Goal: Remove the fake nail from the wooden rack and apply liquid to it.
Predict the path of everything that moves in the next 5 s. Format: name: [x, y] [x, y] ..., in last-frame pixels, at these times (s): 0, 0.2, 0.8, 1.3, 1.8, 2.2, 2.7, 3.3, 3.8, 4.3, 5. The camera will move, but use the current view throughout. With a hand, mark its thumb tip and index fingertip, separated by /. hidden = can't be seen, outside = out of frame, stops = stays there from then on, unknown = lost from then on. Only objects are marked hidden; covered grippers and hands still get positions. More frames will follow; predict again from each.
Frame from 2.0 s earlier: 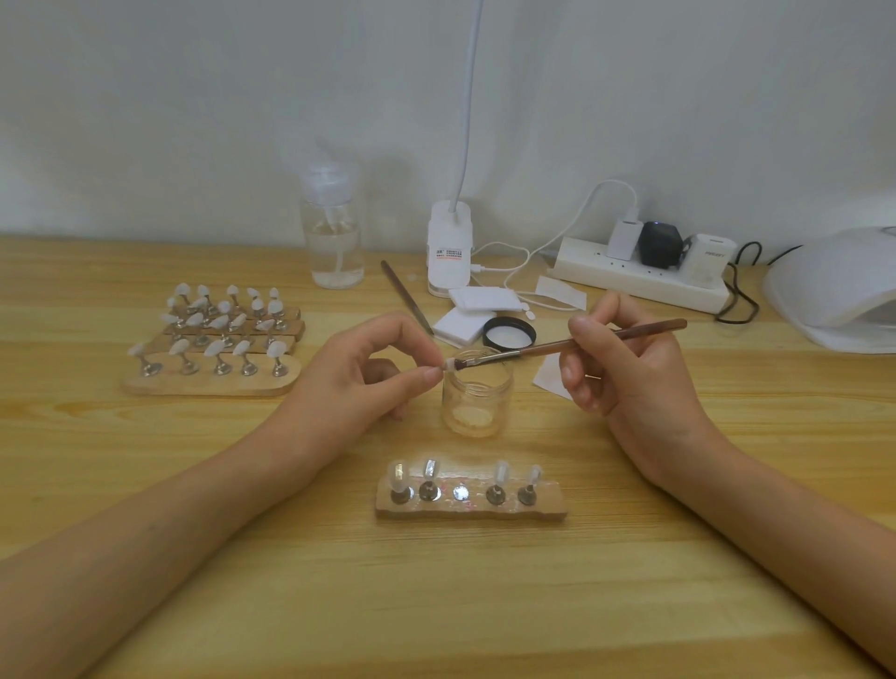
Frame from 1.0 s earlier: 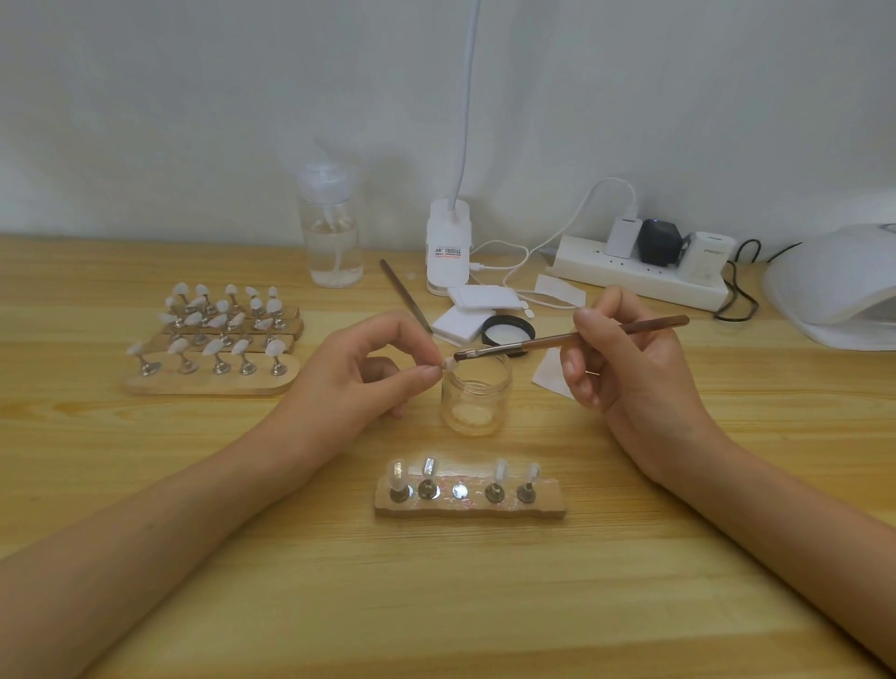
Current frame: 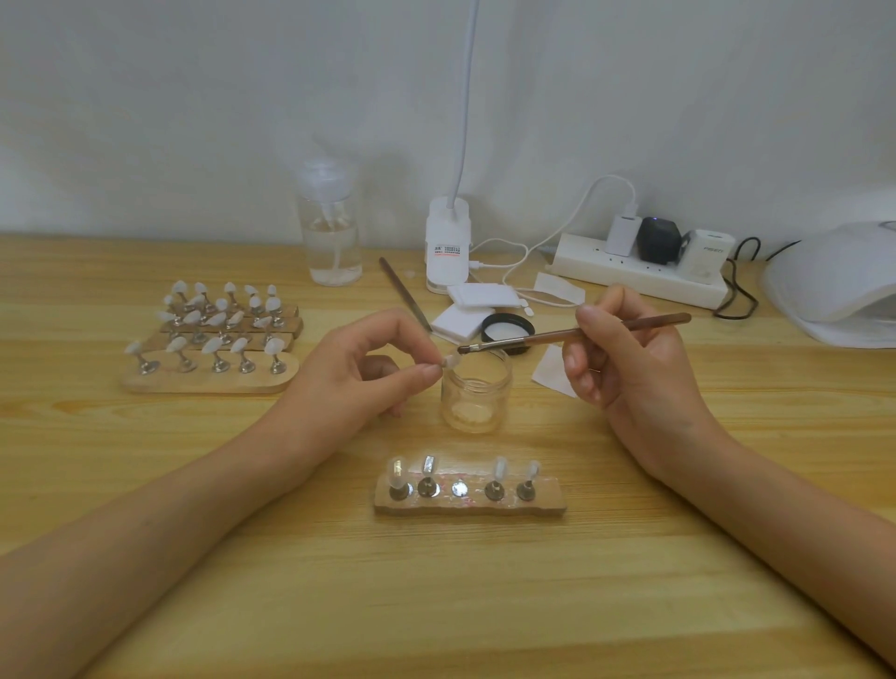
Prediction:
fake nail on metal stand: [448, 363] [448, 363] [449, 363] [450, 365] [450, 365] [447, 364] [431, 336] [429, 335] [443, 361] stops
left hand: [441, 374]/[436, 369] [443, 373]/[434, 370] [444, 373]/[434, 372] [450, 375]/[437, 375] [450, 376]/[437, 376] [450, 373]/[438, 373] [424, 340]/[432, 348] [426, 340]/[426, 342] [440, 363]/[437, 362] stops

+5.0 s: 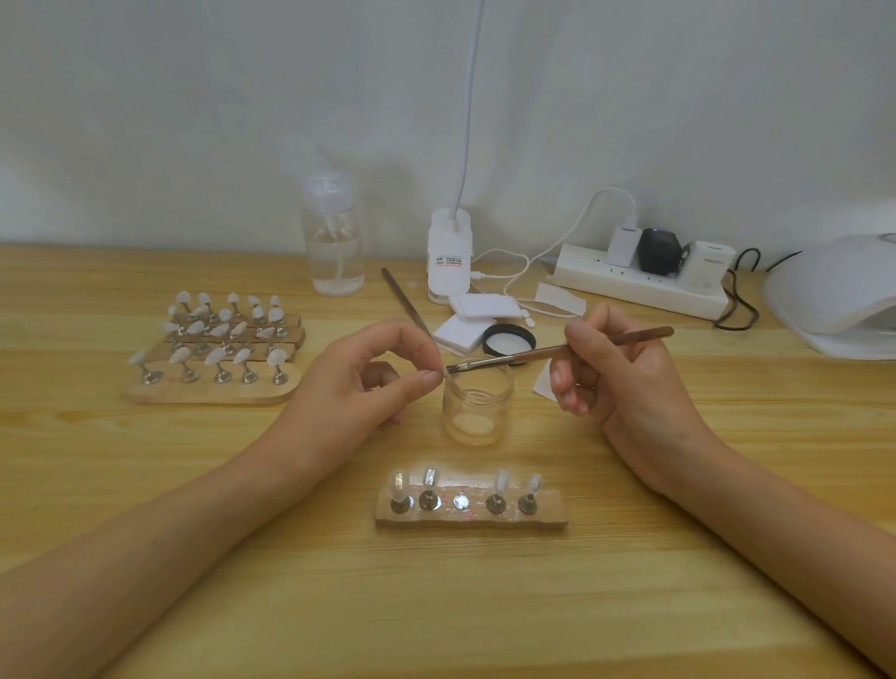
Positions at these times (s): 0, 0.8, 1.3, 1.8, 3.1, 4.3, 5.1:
left hand: [441, 376]/[439, 373] [441, 375]/[439, 374] [450, 376]/[441, 375] [444, 376]/[441, 373] [448, 378]/[439, 378] [458, 387]/[432, 386] [458, 385]/[435, 386]

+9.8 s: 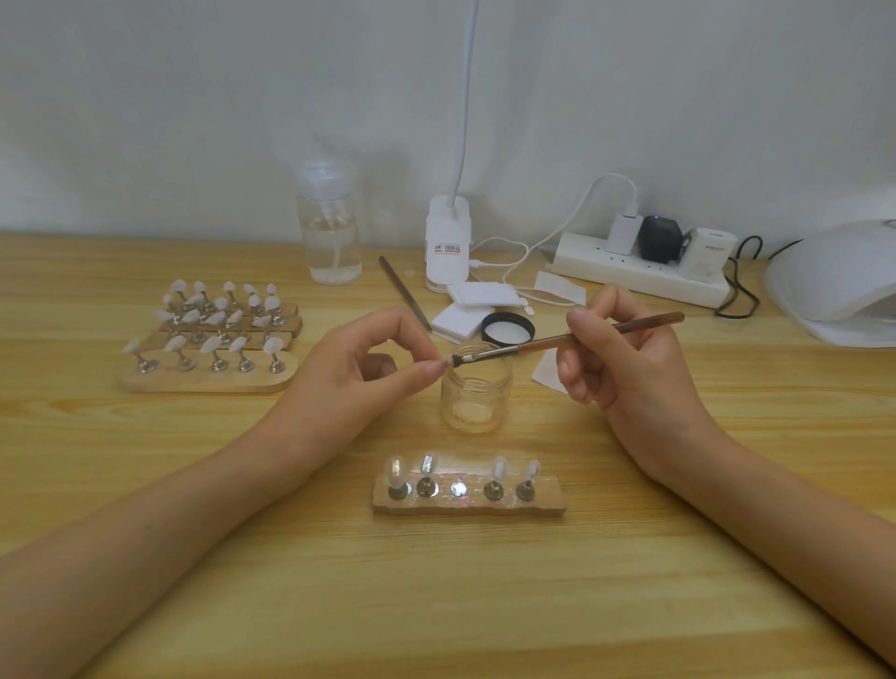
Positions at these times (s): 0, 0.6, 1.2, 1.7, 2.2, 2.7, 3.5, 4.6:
brown-handled nail brush: [568, 339] [569, 338] [566, 338] [569, 336] [566, 339] [569, 338] [625, 322] [586, 334]
fake nail on metal stand: [448, 361] [448, 362] [449, 362] [447, 361] [448, 362] [446, 362] [449, 363] [450, 415]
left hand: [451, 366]/[432, 369] [447, 366]/[428, 371] [446, 366]/[430, 370] [449, 366]/[433, 369] [445, 364]/[435, 368] [443, 365]/[435, 368] [445, 366]/[436, 367] [495, 433]/[481, 421]
right hand: [566, 306]/[588, 335] [570, 311]/[589, 334] [573, 310]/[590, 335] [573, 308]/[593, 335] [571, 312]/[591, 336] [566, 307]/[591, 334] [614, 302]/[626, 310] [608, 298]/[599, 324]

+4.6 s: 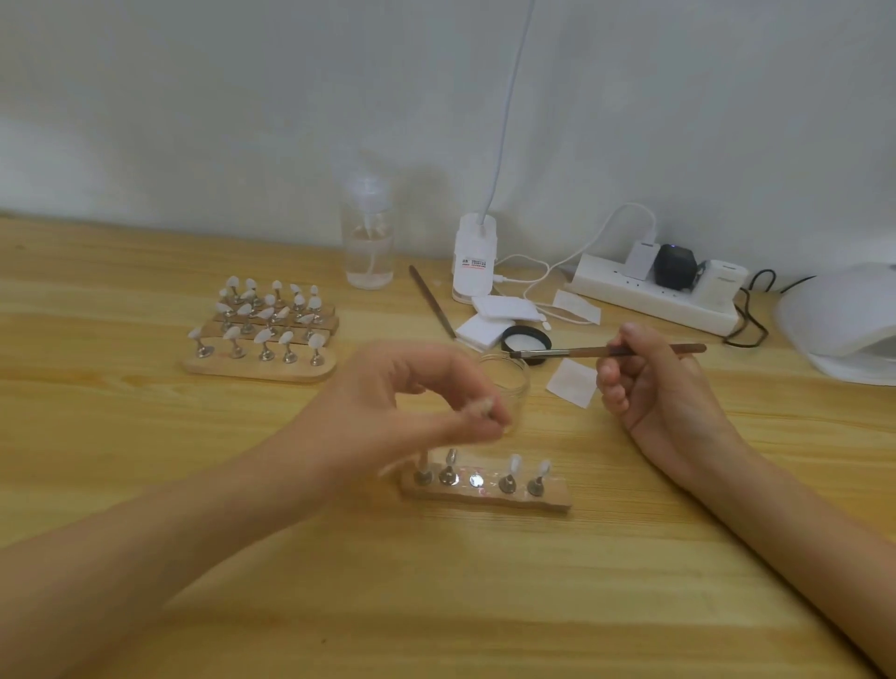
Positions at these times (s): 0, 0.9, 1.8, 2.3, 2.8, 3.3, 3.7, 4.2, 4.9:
brown-handled nail brush: [599, 351] [619, 327] [530, 422] [508, 363] [600, 274] [591, 324] [564, 357] [589, 339] [573, 346]
fake nail on metal stand: [479, 412] [474, 468] stops
fake nail on metal stand: [510, 476] [510, 476] [518, 478] [474, 418] [427, 292] [464, 348] [465, 354] [464, 359] [469, 364]
left hand: [517, 429]/[504, 420] [495, 523]/[488, 462] [460, 503]/[464, 469] [466, 434]/[478, 415] [434, 314]/[435, 311] [466, 359]/[463, 352] [467, 365]/[460, 358] [463, 368]/[460, 361] [465, 375]/[459, 366]
right hand: [622, 321]/[612, 343] [653, 301]/[603, 302] [503, 467]/[511, 467] [448, 436]/[477, 426] [588, 268]/[531, 261] [573, 317]/[588, 328] [546, 357]/[555, 358] [596, 340]/[585, 331] [591, 335]/[593, 344]

